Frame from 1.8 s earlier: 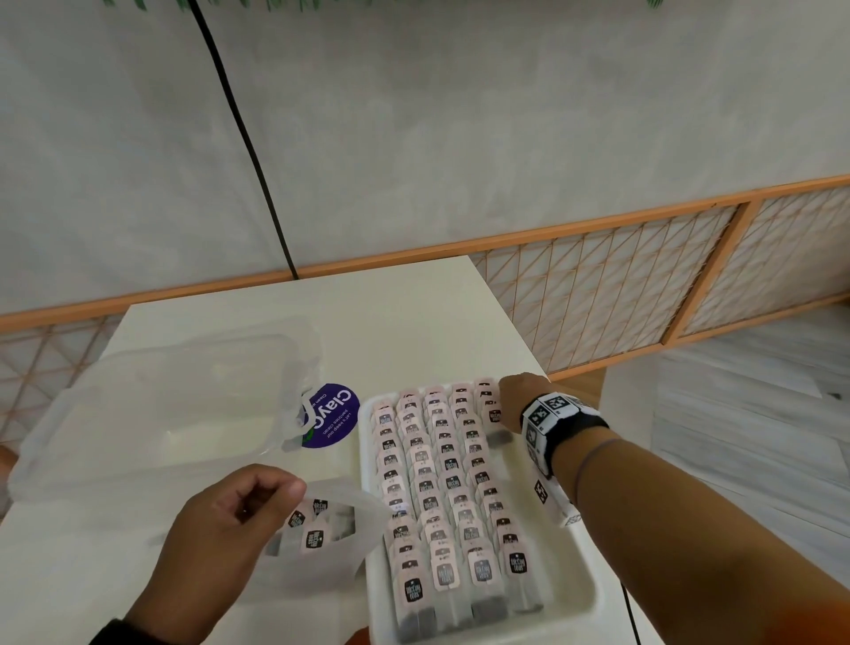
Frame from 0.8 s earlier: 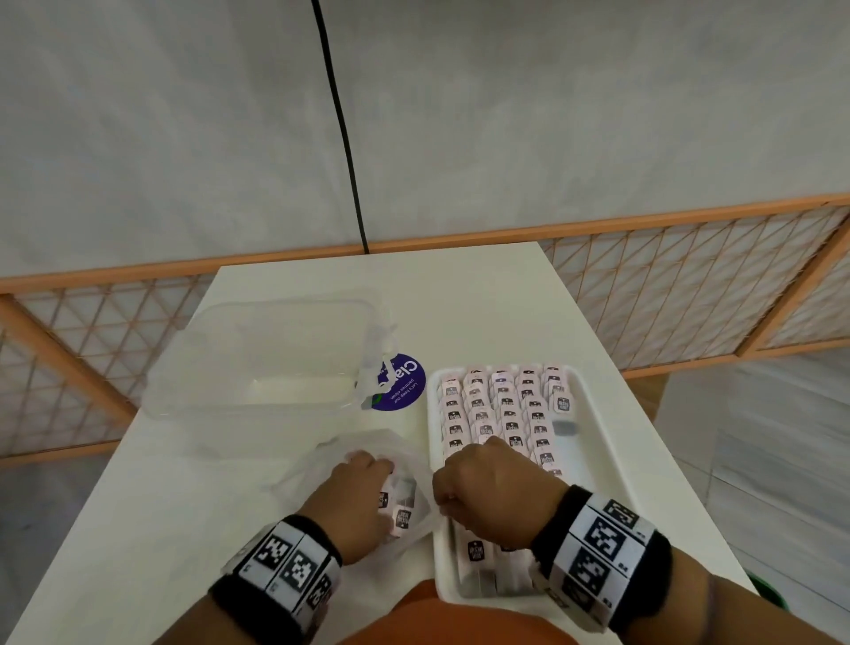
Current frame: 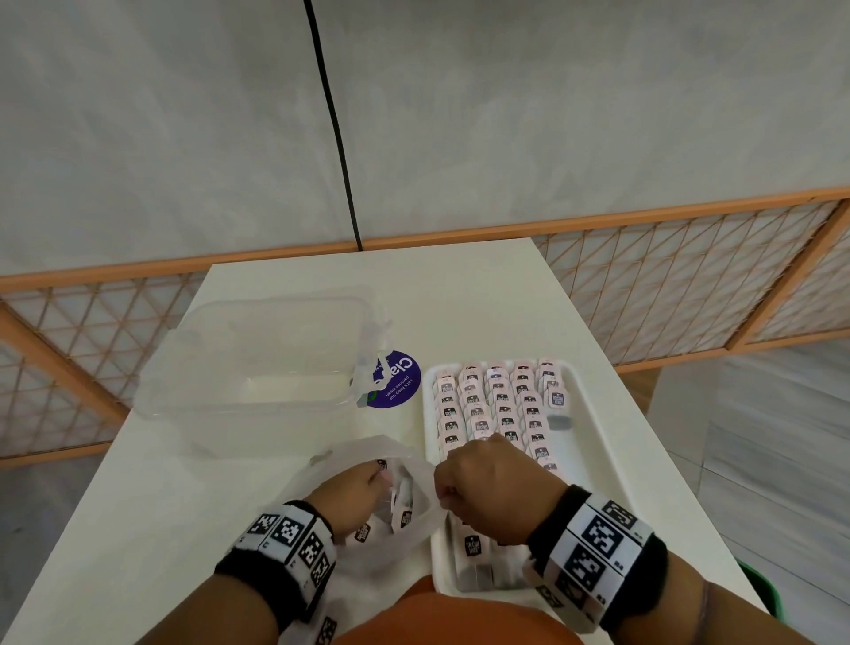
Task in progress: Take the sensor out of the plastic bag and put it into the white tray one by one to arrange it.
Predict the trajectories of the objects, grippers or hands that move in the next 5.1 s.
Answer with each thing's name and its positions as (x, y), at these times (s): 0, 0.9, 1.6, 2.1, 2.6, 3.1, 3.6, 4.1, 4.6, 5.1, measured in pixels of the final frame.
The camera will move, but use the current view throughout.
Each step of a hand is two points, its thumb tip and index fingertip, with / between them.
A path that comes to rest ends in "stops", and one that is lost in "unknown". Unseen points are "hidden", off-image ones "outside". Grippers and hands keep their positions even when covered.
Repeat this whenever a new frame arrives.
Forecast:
small sensor packet: hidden (395, 461) (439, 445) (504, 412) (496, 408) (500, 417) (586, 432) (564, 417) (567, 414) (568, 411)
small sensor packet: hidden hidden (400, 428) (406, 421) (418, 422) (424, 408) (417, 428) (423, 429) (434, 424) (429, 432)
left hand: (391, 471)/(391, 491) (396, 450)/(386, 455) (412, 427)/(411, 436) (410, 428)/(410, 395) (407, 404)/(401, 400) (409, 416)/(386, 406) (410, 432)/(383, 419) (412, 429)/(387, 421) (409, 447)/(388, 418) (403, 440)/(404, 429)
right hand: (441, 488)/(442, 491) (442, 473)/(447, 478) (439, 439)/(429, 416) (505, 421)/(479, 386) (491, 403)/(476, 378) (508, 400)/(517, 405) (587, 409)/(580, 406) (567, 398)/(567, 394) (566, 398)/(565, 400) (562, 430)/(558, 431)

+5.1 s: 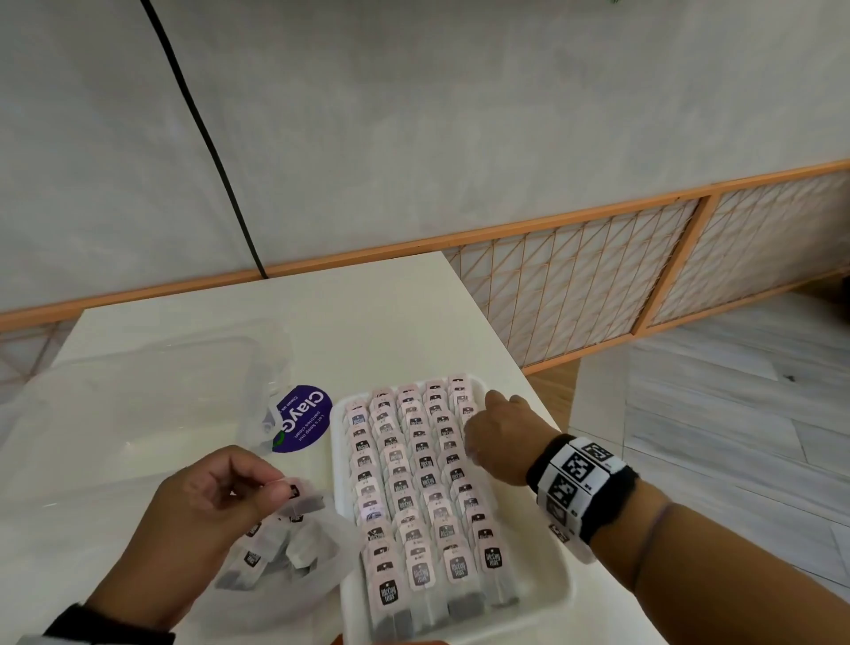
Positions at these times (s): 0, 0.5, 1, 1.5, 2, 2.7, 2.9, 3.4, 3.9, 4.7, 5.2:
translucent plastic bag: (286, 572) (286, 572) (286, 572) (286, 572) (280, 569) (286, 607) (286, 607) (286, 607) (286, 607) (286, 607) (291, 586)
small sensor packet: (299, 497) (367, 495) (483, 452) (478, 445) (468, 452) (468, 452) (468, 452) (468, 452) hidden hidden hidden
small sensor packet: hidden hidden hidden hidden (282, 554) (279, 558) (285, 545) (311, 551) (434, 481) (484, 464) (474, 478)
left hand: (287, 500)/(285, 490) (343, 503)/(344, 496) (284, 514)/(286, 499) (263, 524)/(264, 519) (272, 540)/(293, 508) (306, 542)/(283, 560) (327, 547)/(302, 555) (325, 527)/(332, 523) (312, 527)/(325, 504) (293, 592)/(301, 597) (301, 565)/(309, 521)
right hand: (472, 449)/(470, 450) (365, 484)/(366, 485) (484, 429)/(491, 436) (482, 418)/(483, 406) (357, 548)/(308, 529) (321, 539)/(318, 505) (309, 536)/(310, 522) (342, 493)/(317, 481) (434, 456)/(453, 462) (491, 439)/(492, 434) (458, 431)/(461, 427)

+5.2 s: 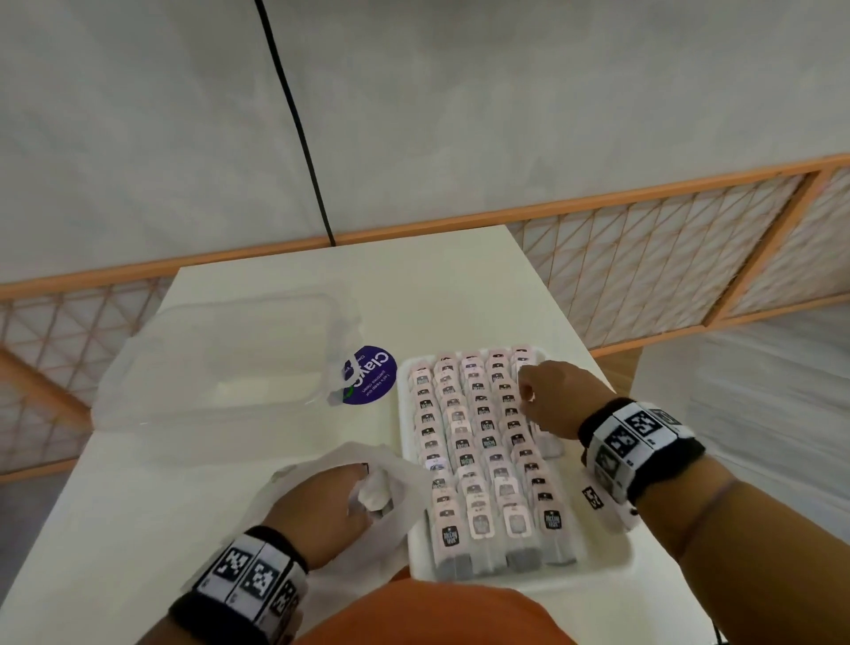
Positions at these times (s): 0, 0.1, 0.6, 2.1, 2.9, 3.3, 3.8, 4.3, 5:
translucent plastic bag: (365, 516) (366, 514) (352, 517) (361, 497) (361, 485) (356, 488) (351, 489) (353, 504) (353, 504)
small sensor packet: (372, 493) (374, 489) (371, 505) (554, 442) stops
left hand: (374, 499)/(381, 463) (382, 497)/(383, 471) (384, 481)/(385, 502) (336, 502)/(342, 489) (320, 476)/(346, 449) (326, 526)/(338, 482) (324, 481)/(337, 468) (342, 498)/(345, 492) (363, 501)/(356, 499)
right hand: (524, 396)/(526, 394) (503, 407)/(508, 404) (403, 510)/(377, 494) (560, 422)/(566, 422) (419, 480)/(392, 440) (420, 497)/(399, 466) (399, 495)/(426, 487) (402, 509)/(432, 495) (396, 505)/(431, 500)

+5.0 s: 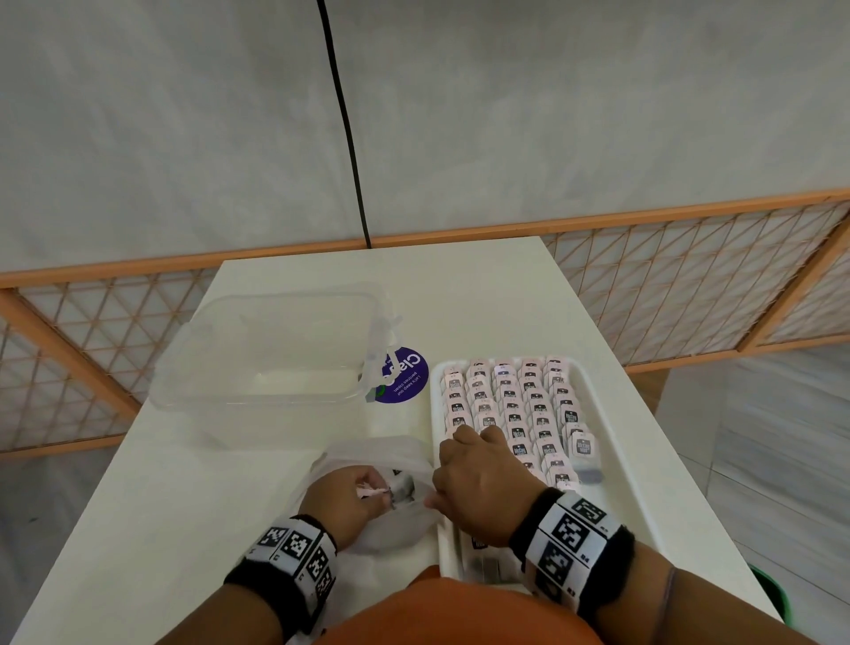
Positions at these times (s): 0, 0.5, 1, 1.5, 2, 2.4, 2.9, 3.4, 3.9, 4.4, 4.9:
translucent plastic bag: (385, 499) (386, 503) (418, 518) stops
small sensor packet: hidden hidden (436, 445) (492, 466) (606, 487) (589, 471) (590, 468) (591, 465) (591, 462) (591, 462) hidden
small sensor packet: (375, 492) (389, 484) (407, 446) (456, 455) (413, 456) (412, 459) (428, 446) (518, 444) (620, 473) (600, 488) (600, 484)
small sensor packet: hidden hidden hidden hidden hidden hidden hidden (474, 434) (451, 452) (460, 457) (506, 475)
left hand: (393, 497)/(387, 494) (391, 478)/(404, 476) (431, 451)/(438, 414) (472, 470)/(486, 421) (429, 464)/(434, 439) (430, 468)/(435, 445) (441, 458)/(451, 421) (462, 449)/(468, 406) (443, 453)/(445, 417) (447, 460)/(453, 424) (443, 482)/(437, 466)
right hand: (428, 503)/(462, 501) (424, 477)/(463, 498) (438, 429)/(435, 428) (493, 452)/(495, 454) (610, 460)/(609, 468) (597, 448)/(597, 447) (530, 425)/(536, 418) (516, 446)/(528, 442) (627, 463)/(622, 466) (605, 458)/(604, 465) (584, 443)/(589, 429)

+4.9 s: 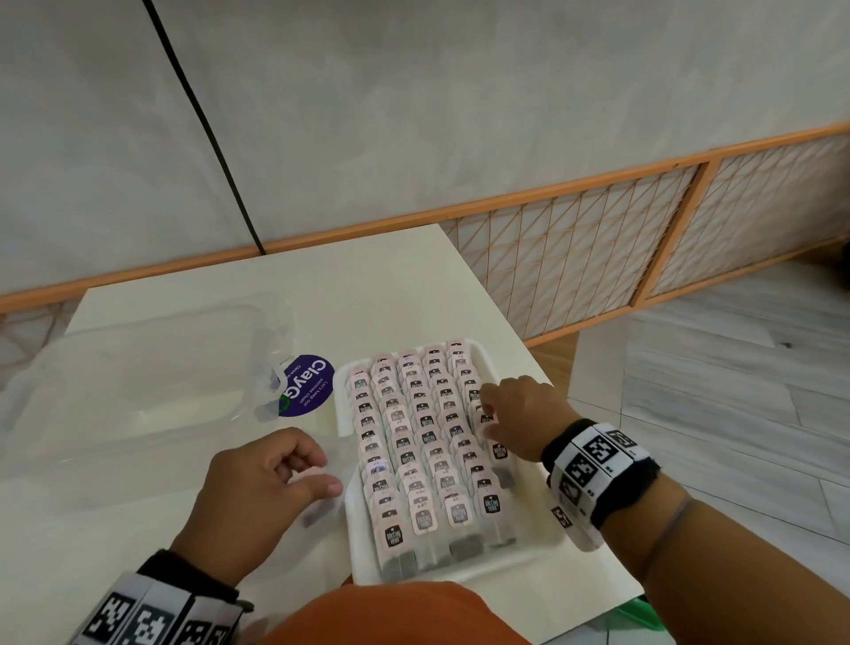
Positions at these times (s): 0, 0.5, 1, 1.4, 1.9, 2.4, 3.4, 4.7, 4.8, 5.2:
translucent plastic bag: (312, 532) (312, 532) (312, 532) (312, 532) (289, 508) (289, 517) (289, 569) (311, 515) (314, 517) (309, 524)
small sensor packet: (350, 480) (396, 487) (524, 484) (508, 470) (503, 467) (503, 467) (503, 467) (503, 467) (503, 467) hidden
small sensor packet: hidden hidden hidden hidden hidden hidden (316, 499) (533, 490) (529, 494) (517, 489)
small sensor packet: hidden hidden hidden hidden hidden hidden hidden (312, 494) (311, 490) (292, 495)
left hand: (337, 491)/(325, 476) (384, 475)/(382, 454) (333, 480)/(338, 462) (317, 483)/(324, 457) (276, 509)/(293, 474) (320, 545)/(295, 454) (340, 493)/(324, 502) (307, 487)/(318, 493) (301, 483)/(318, 487) (271, 522)/(304, 505)
right hand: (483, 419)/(487, 405) (389, 473)/(396, 472) (517, 454)/(519, 459) (505, 448)/(505, 445) (492, 441)/(496, 423) (352, 507)/(345, 479) (325, 497)/(340, 491) (529, 465)/(520, 468) (523, 466)/(513, 468) (515, 461)/(504, 465)

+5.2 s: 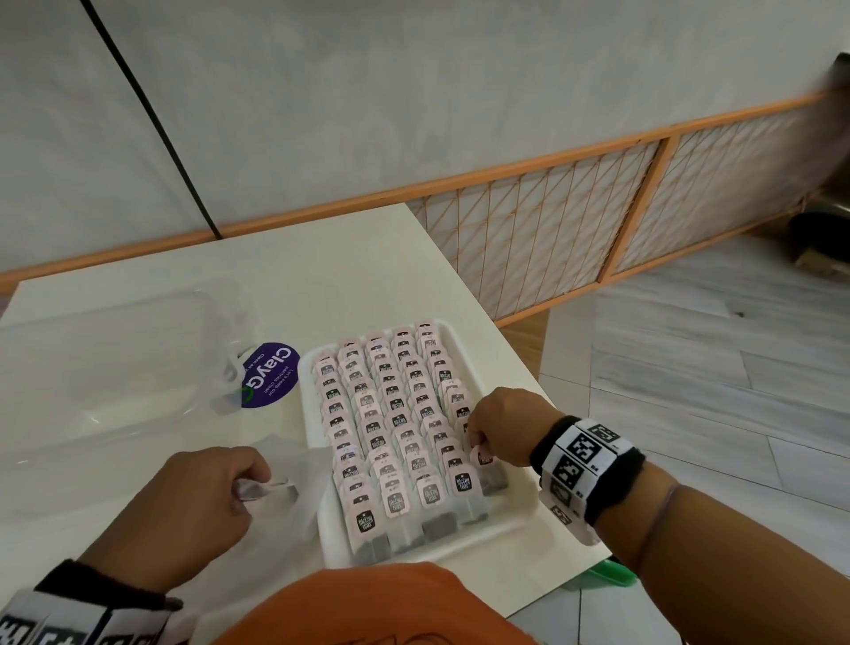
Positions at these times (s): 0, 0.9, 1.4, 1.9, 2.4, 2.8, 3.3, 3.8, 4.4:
translucent plastic bag: (272, 519) (266, 535) (266, 535) (265, 514) (263, 504) (261, 499) (250, 490) (260, 531) (260, 531)
small sensor packet: (252, 489) (325, 417) (408, 427) (499, 478) (494, 475) (494, 475) (486, 458) hidden hidden
small sensor packet: hidden hidden hidden hidden (288, 486) (287, 487) (275, 482) (294, 454) (307, 427)
left hand: (232, 519)/(266, 500) (306, 426)/(321, 401) (284, 423)/(300, 429) (278, 500)/(302, 480) (301, 479)/(299, 472) (307, 484)/(301, 489) (288, 481)/(286, 494) (282, 455)/(286, 423) (284, 414)/(270, 396)
right hand: (485, 440)/(475, 444) (360, 395)/(325, 374) (408, 405)/(408, 405) (500, 458)/(507, 467) (494, 454)/(494, 443) (491, 473)/(482, 437) (462, 455)/(457, 413) (342, 448)/(337, 416) (348, 413)/(312, 406)

